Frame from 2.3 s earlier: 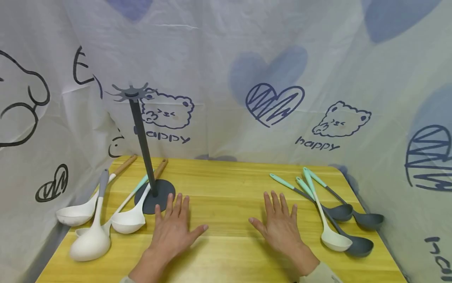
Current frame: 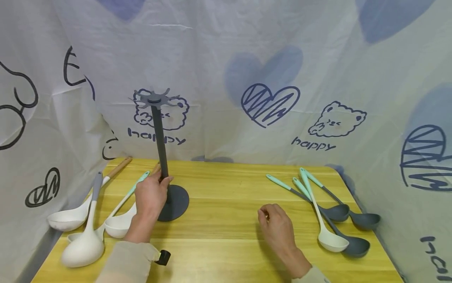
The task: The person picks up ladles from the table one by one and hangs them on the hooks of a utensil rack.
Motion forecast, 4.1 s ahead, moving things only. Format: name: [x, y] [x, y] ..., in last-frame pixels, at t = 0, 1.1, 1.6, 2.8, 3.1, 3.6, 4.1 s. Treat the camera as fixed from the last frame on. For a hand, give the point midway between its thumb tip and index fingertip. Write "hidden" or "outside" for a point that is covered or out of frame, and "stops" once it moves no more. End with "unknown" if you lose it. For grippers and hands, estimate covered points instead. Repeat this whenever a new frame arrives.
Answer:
dark gray utensil rack: [162, 154] [218, 163] [236, 167] [240, 167] [239, 168] [239, 168] [234, 167]
left hand: [171, 175] [220, 183] [234, 186] [211, 192] [202, 201] [201, 206] [202, 208]
right hand: [257, 209] [259, 208] [260, 207] [234, 183] [230, 182] [228, 183] [225, 183]

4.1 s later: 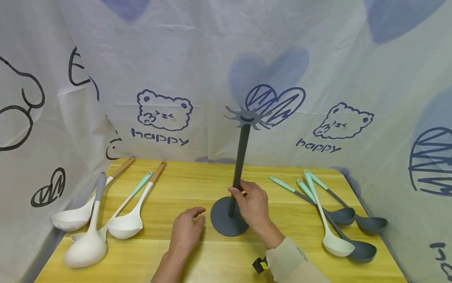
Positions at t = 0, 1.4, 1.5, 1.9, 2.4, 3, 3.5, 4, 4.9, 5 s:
white ladle with wooden handle: [138, 204] [138, 204] [138, 204] [138, 204] [142, 203] [141, 203] [141, 204] [147, 186] [199, 185] [204, 185]
left hand: [205, 209] [153, 175] [150, 176] [150, 182] [151, 188] [149, 189] [147, 188] [153, 181] [201, 177] [207, 178]

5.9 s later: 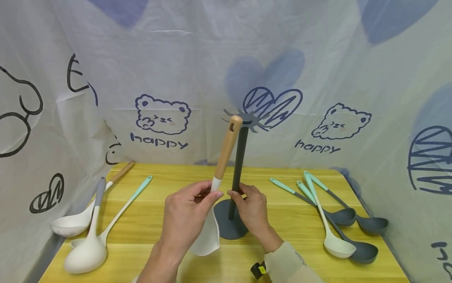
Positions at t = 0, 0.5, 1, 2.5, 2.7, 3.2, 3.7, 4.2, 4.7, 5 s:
white ladle with wooden handle: [214, 189] [214, 189] [214, 189] [226, 182] [228, 181] stops
left hand: [219, 186] [219, 186] [219, 186] [228, 180] [230, 179] [233, 178] [217, 176] [154, 180] [108, 193] [99, 204]

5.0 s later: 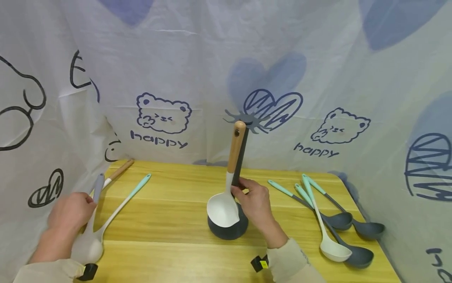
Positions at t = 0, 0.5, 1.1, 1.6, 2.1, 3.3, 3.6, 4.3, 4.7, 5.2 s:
white ladle with gray handle: [91, 220] [92, 220] [94, 217] [96, 217] [104, 209] [149, 178] [165, 172] [179, 165] [184, 162] [188, 163]
left hand: [98, 200] [95, 207] [97, 209] [99, 208] [112, 197] [160, 174] [173, 171] [189, 165] [193, 163] [195, 164]

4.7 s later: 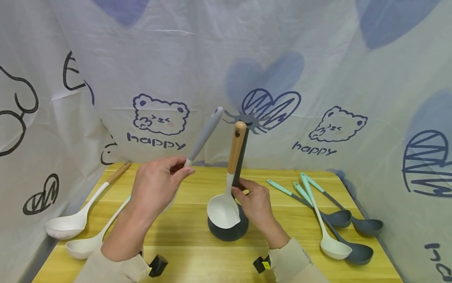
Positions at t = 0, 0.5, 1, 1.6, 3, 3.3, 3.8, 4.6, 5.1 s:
white ladle with gray handle: [186, 167] [188, 167] [190, 168] [191, 170] [190, 172] [192, 173] [197, 171] [209, 169] [216, 169]
left hand: [192, 165] [195, 166] [196, 168] [198, 169] [197, 172] [199, 172] [203, 171] [213, 169] [220, 170]

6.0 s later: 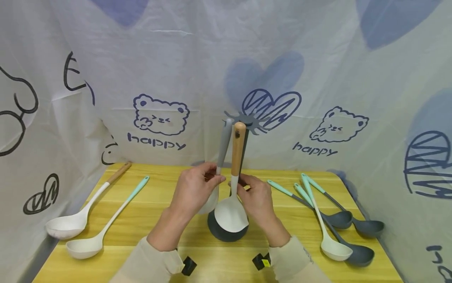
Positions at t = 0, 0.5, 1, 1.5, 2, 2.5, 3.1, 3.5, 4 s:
left hand: [221, 172] [202, 169] [164, 174] [134, 187] [122, 198] [133, 197] [133, 199] stops

